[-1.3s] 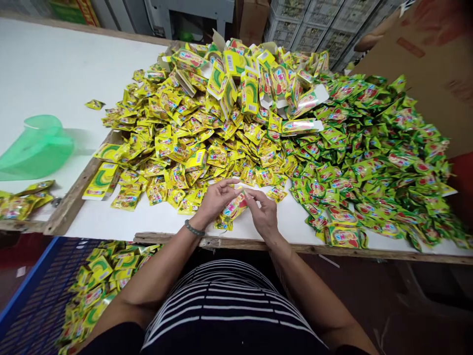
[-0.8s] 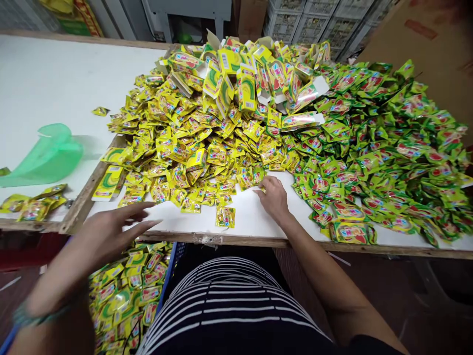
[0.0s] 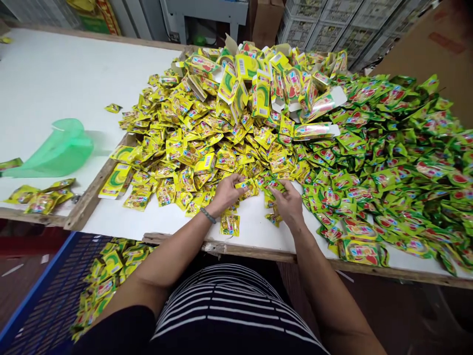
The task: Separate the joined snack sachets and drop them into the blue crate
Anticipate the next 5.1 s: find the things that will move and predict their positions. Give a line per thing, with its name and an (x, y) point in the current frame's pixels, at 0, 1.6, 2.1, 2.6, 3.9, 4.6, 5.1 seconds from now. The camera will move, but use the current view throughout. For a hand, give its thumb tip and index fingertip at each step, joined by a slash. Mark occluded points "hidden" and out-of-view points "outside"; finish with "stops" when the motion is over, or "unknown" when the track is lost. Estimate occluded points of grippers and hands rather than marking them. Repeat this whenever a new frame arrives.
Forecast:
small yellow-green snack carton: hidden hidden hidden (261, 200) (245, 208) (237, 207) (236, 210)
yellow carton with green swirl: hidden (255, 99) (249, 139) (241, 184) (229, 189) stops
green and yellow sachet bunch: (276, 185) (281, 87) (287, 133) (294, 188) (275, 202) (256, 200) (248, 202)
left hand: (249, 188)/(244, 184) (251, 95)/(235, 78) (254, 141)/(259, 119) (244, 170)/(237, 153) (245, 213)/(242, 201) (248, 218)/(248, 203) (243, 207)/(241, 196)
right hand: (271, 187)/(273, 185) (274, 87)/(276, 85) unknown

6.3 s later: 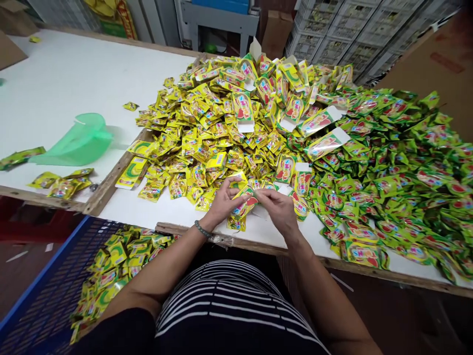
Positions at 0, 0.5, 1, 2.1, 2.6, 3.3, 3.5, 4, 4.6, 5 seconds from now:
yellow snack sachet: hidden hidden hidden (280, 211) (281, 210) (281, 207) (276, 203) (270, 203) (269, 204) (269, 207)
green snack sachet: hidden hidden hidden hidden hidden (324, 198) (334, 199) (295, 206) (283, 205) (280, 207)
left hand: (252, 196)/(243, 181) (253, 199)/(249, 186) (252, 199)/(254, 190) (159, 221)/(156, 210) (282, 212)/(274, 204) (288, 204)/(282, 205) (284, 199)/(275, 203) (276, 201)/(270, 201) (276, 200)/(272, 202) (279, 201)/(271, 210)
right hand: (256, 193)/(253, 193) (255, 196)/(256, 195) (258, 201)/(257, 198) (281, 207)/(280, 203) (283, 206)/(284, 204) (329, 203)/(322, 194) (333, 195)/(327, 194) (291, 202)/(291, 197) (282, 205)/(283, 197) (276, 205)/(273, 201)

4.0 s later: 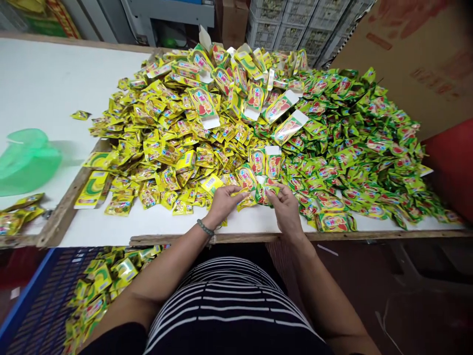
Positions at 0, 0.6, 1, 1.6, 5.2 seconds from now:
yellow carton with green swirl: (213, 184) (213, 184) (213, 184) (224, 195) (226, 187)
green snack sachet: (268, 195) (257, 197) (254, 199) (258, 193) hidden
left hand: (249, 194)/(245, 196) (249, 193)/(247, 196) (250, 194)/(246, 204) (228, 195)/(222, 181) (239, 182)/(229, 164)
right hand: (263, 192)/(264, 188) (256, 197)/(257, 189) (250, 199)/(248, 195) (250, 196)/(252, 194) (233, 172)/(236, 176)

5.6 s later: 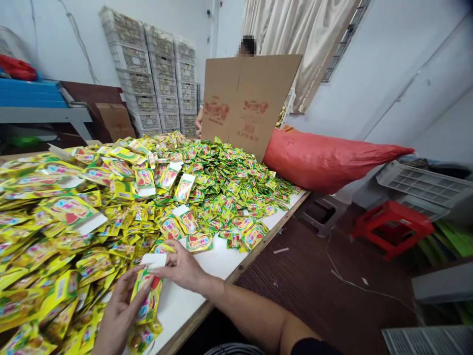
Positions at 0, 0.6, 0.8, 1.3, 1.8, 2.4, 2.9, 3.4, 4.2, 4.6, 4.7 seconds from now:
yellow carton with green swirl: (146, 293) (149, 305) (139, 315) (150, 310) (152, 314) outside hidden hidden hidden hidden hidden
small yellow-green snack carton: (171, 229) (171, 229) (171, 229) (171, 229) (171, 229) (170, 263) (158, 281) (142, 315) (154, 306) (158, 308) (158, 309)
yellow snack sachet: hidden hidden hidden hidden hidden hidden hidden (162, 279) (167, 273) (174, 269) (173, 274)
left hand: (151, 279)/(144, 267) (148, 288)/(148, 276) (141, 291)/(144, 279) (147, 294)/(153, 279) (149, 296)/(152, 281) outside outside/(101, 324) (128, 324)/(121, 318) (156, 301)/(159, 294) (159, 301)/(165, 290) (160, 302)/(164, 292)
right hand: (144, 274)/(152, 263) (144, 285)/(149, 281) (138, 288)/(142, 292) (155, 286)/(157, 289) (157, 295)/(154, 279) (175, 270)/(174, 262) (161, 291)/(160, 281) (163, 285)/(151, 278) (163, 276)/(171, 276) (170, 272)/(176, 272) (169, 277)/(175, 276)

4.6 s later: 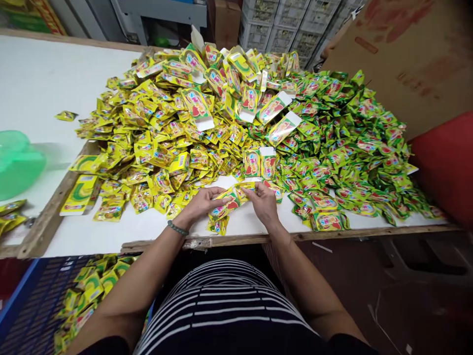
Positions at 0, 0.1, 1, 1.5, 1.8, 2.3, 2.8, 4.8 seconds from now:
small yellow-green snack carton: (225, 205) (224, 206) (231, 203) (227, 207) (223, 202) (220, 195) (221, 201) hidden
green snack sachet: hidden hidden (285, 178) (240, 192) (234, 187) hidden hidden hidden
left hand: (233, 202)/(233, 197) (233, 203)/(232, 198) (235, 200)/(234, 190) (238, 209)/(238, 196) (233, 201)/(232, 191) (226, 189)/(221, 176) (227, 192)/(218, 182) (111, 258)/(116, 247)
right hand: (242, 188)/(244, 191) (241, 191)/(242, 193) (287, 180)/(285, 176) (238, 193)/(239, 195) (237, 190)/(238, 180) (234, 190)/(235, 183) (229, 189)/(224, 186) (219, 226)/(221, 218)

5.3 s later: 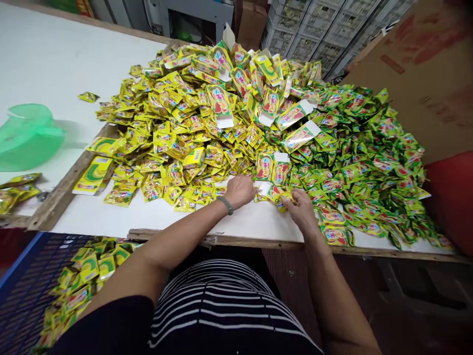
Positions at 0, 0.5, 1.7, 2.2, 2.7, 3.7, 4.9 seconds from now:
small yellow-green snack carton: (276, 194) (253, 195) (243, 221) stops
small yellow-green snack carton: (264, 167) (264, 167) (258, 193) (236, 199) (227, 181) (238, 196) (235, 196)
yellow snack sachet: (286, 200) hidden (312, 182) (259, 184) (260, 188) (275, 180) hidden
left hand: (262, 194)/(250, 193) (239, 183)/(239, 181) (262, 191)/(253, 187) (243, 197)/(237, 191) (230, 179)/(223, 167) (244, 199)/(238, 194) (239, 194)/(236, 190)

